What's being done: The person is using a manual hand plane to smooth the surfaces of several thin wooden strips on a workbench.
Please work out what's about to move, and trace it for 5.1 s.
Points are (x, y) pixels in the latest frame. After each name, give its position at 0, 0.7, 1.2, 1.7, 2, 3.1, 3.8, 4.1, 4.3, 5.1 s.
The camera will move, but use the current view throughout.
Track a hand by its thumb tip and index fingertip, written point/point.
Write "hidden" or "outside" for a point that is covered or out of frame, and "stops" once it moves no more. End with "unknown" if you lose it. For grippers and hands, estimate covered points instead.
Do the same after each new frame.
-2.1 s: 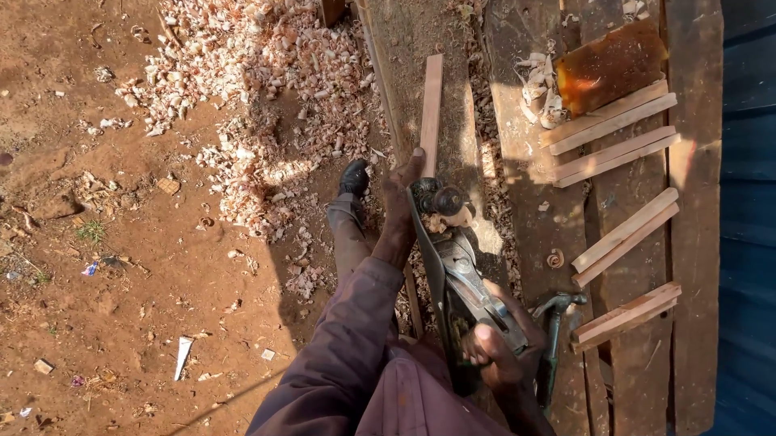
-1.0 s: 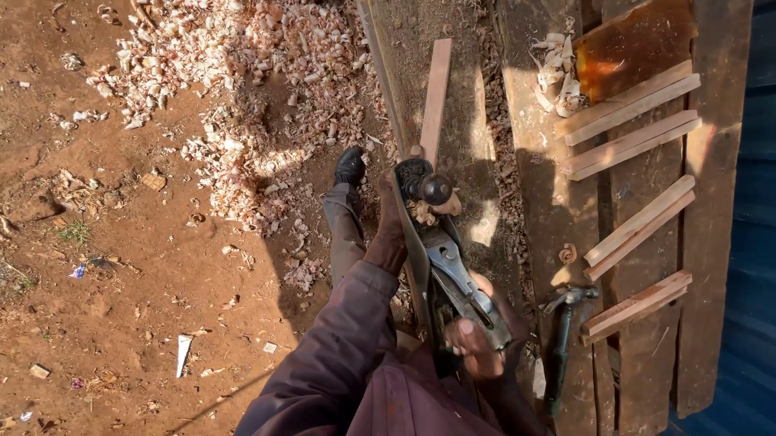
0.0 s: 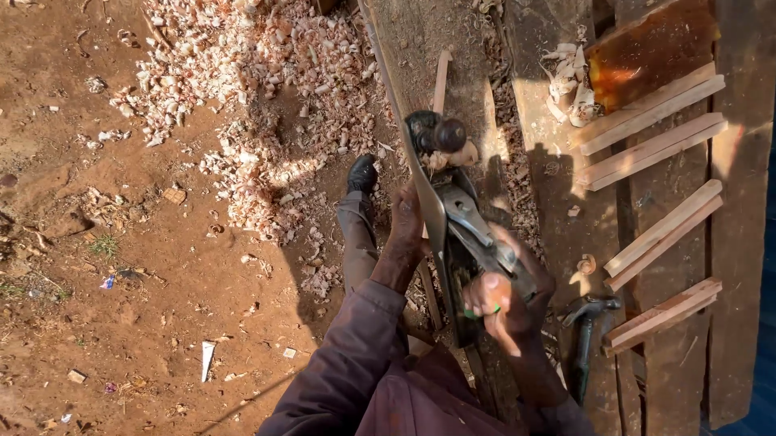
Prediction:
metal hand plane: (461, 224) (477, 74) (454, 242) (532, 314) (527, 307) (523, 294) (501, 259) (495, 267) (479, 124) (486, 241)
thin pinkish wooden strip: (439, 103) (429, 148) (427, 122) (460, 185) (449, 207) (465, 144) (461, 130) (461, 130) (460, 128) (457, 122)
left hand: (423, 199)/(424, 179) (412, 164)/(435, 187) (400, 190)/(410, 193) (444, 211)/(438, 208) (450, 180)/(450, 185) (472, 124)/(475, 131) (473, 229)/(464, 151) (471, 218)/(469, 150) (487, 227)/(471, 152) (481, 225)/(464, 161)
right hand: (488, 270)/(492, 229) (509, 105)/(509, 72) (487, 296)/(484, 247) (549, 356)/(556, 314) (535, 347)/(546, 312) (531, 341)/(544, 308) (505, 307)/(532, 272) (496, 318)/(518, 283) (483, 165)/(504, 129) (489, 288)/(504, 252)

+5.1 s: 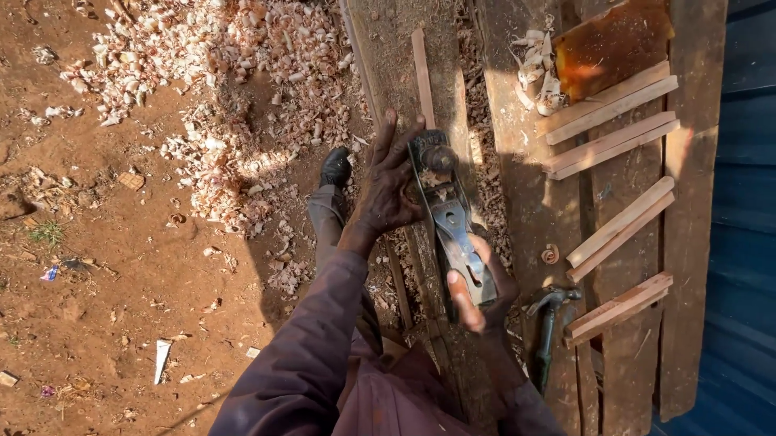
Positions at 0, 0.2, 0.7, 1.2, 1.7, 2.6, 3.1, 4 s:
metal hand plane: (451, 224) (438, 99) (445, 166) (441, 121) (481, 52) (441, 286) (445, 170) (425, 237)
thin pinkish wooden strip: (426, 103) (423, 87) (417, 46) (414, 82) (411, 119) (416, 123) (412, 142) (413, 103)
left hand: (448, 211)/(432, 143) (449, 212)/(431, 135) (448, 215)/(436, 142) (451, 209)/(438, 139) (420, 220)/(424, 148) (406, 149)/(420, 168) (404, 146)/(412, 179) (390, 155)/(405, 163)
right hand: (453, 271)/(469, 237) (448, 137)/(458, 109) (449, 214)/(475, 179) (444, 170)/(469, 134) (506, 100)/(530, 55) (472, 347)/(480, 296) (470, 201)/(476, 168) (440, 292)/(457, 247)

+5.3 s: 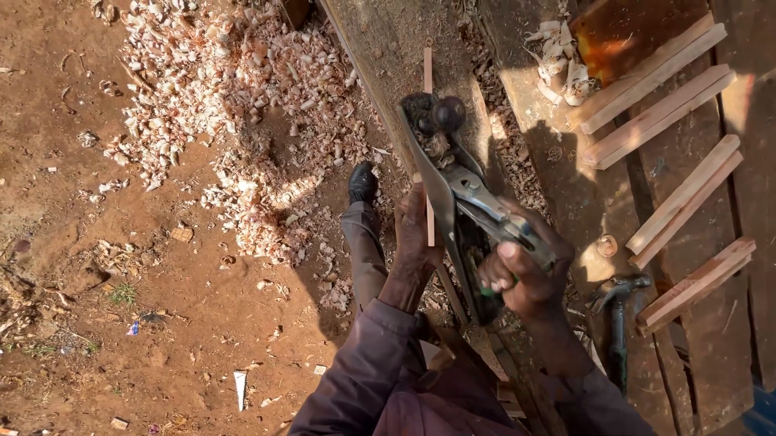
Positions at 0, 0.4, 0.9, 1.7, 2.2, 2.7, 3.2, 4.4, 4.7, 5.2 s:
metal hand plane: (461, 206) (469, 79) (459, 274) (510, 155) (516, 226) (531, 221) (535, 215) (568, 209) (602, 206) (738, 253)
thin pinkish wooden strip: (429, 148) (427, 156) (414, 122) (427, 87) outside outside outside hidden hidden hidden
left hand: (412, 187)/(427, 200) (413, 177)/(436, 206) (403, 204)/(402, 206) (436, 150)/(422, 150) outside outside outside outside outside (570, 98)/(544, 82)
right hand: (506, 249)/(504, 204) (503, 102)/(500, 66) (498, 338)/(488, 282) (560, 191)/(546, 166) (576, 233)/(549, 239) (585, 226)/(565, 240) (586, 225)/(570, 247) (603, 219)/(573, 239) (609, 217)/(578, 236) (652, 239)/(596, 240)

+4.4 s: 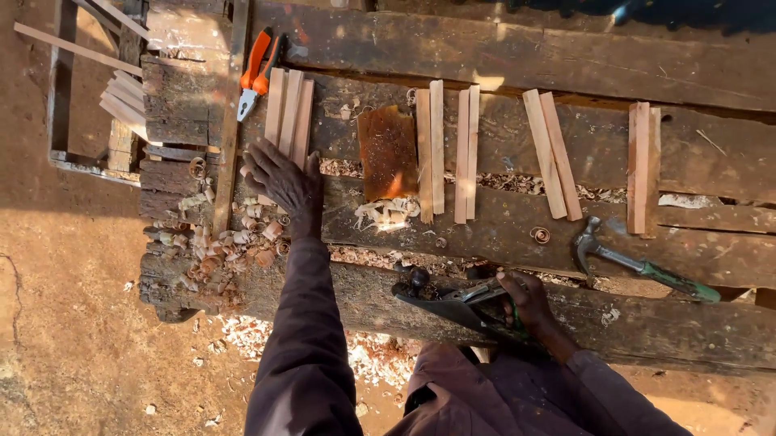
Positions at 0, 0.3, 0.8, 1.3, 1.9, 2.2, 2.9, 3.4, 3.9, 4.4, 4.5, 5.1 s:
thin tan wooden strip: (424, 155) (424, 155) (424, 155) (424, 155) (424, 155) (424, 155) (424, 155) (428, 144) (480, 168) (511, 242) (500, 259) (503, 292)
thin pale wooden strip: (438, 147) (438, 147) (438, 147) (438, 147) (438, 147) (438, 147) (473, 118) (480, 112) stops
pair of thin wooden strips: (467, 154) (467, 154) (467, 154) (467, 154) (467, 154) (467, 154) (491, 130) (497, 127) stops
left hand: (315, 153)/(260, 134) (350, 212)/(317, 211) (394, 285)/(380, 278) (388, 276)/(374, 276) (403, 279)/(373, 271) (380, 272)/(370, 274) (382, 270)/(369, 272) (381, 270)/(368, 272) (382, 270)/(367, 271) (386, 274)/(383, 272) (430, 266)/(435, 249) (478, 268)/(496, 255)
right hand: (496, 269)/(497, 293) (498, 265)/(500, 284) (523, 271)/(510, 279) (576, 249)/(576, 242) (644, 207)/(643, 205) (516, 210)/(514, 205) (463, 153)/(472, 156) (427, 165)/(437, 175) (493, 187)/(496, 196) (527, 260)/(528, 273) (522, 277)/(524, 290) (536, 298)/(542, 315)

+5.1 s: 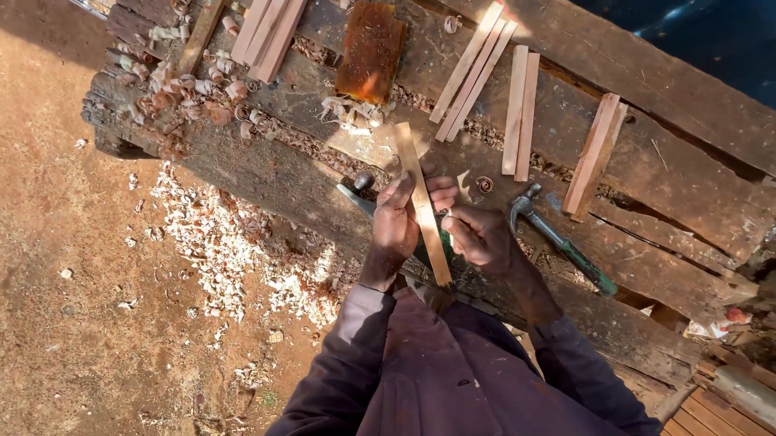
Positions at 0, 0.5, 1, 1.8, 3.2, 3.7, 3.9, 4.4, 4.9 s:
metal hand plane: (406, 228) (406, 228) (406, 228) (419, 230) (281, 171) (403, 272) (351, 228) (342, 209) (291, 204)
thin tan wooden strip: (423, 203) (369, 283) (305, 209) (288, 199) (306, 225) (304, 211) (279, 198) (314, 219) (306, 220)
left hand: (408, 173)/(428, 166) (407, 264)/(405, 253) (323, 202)/(304, 203) (306, 188)/(266, 188) (312, 221)/(301, 228) (314, 211)/(301, 226) (297, 219)/(304, 223) (313, 212)/(307, 224) (289, 231)/(307, 232)
right hand: (449, 217)/(450, 235) (436, 262)/(438, 247) (356, 223)/(357, 233) (429, 233)/(442, 244) (264, 191)/(261, 162) (409, 303)/(401, 273) (350, 252)/(342, 224) (352, 239)/(346, 214) (298, 234)/(292, 214)

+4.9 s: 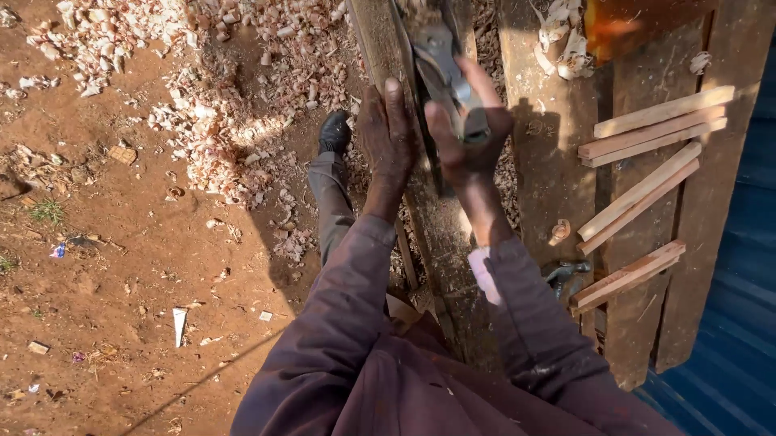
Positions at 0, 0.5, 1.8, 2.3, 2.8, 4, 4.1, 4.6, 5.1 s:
metal hand plane: (439, 67) (470, 218) (456, 63) (466, 178) (448, 130) (457, 11) (475, 42) (440, 189) (470, 38)
thin tan wooden strip: (432, 102) (429, 92) (436, 128) (425, 59) hidden (427, 113) (435, 108) (428, 64) (434, 106)
left hand: (399, 95)/(398, 116) (428, 103)/(396, 117) (413, 90)/(398, 110) (420, 98)/(398, 115) (388, 100)/(403, 118) (423, 101)/(394, 122) (425, 103)/(396, 123) (374, 98)/(392, 124) (426, 105)/(394, 123)
right hand: (439, 118)/(452, 84) (472, 271)/(493, 232) (452, 98)/(472, 62) (462, 233)/(474, 197) (446, 170)/(469, 132) (454, 3)/(486, 9) (464, 62)/(481, 29) (438, 239)/(458, 201) (467, 48)/(475, 38)

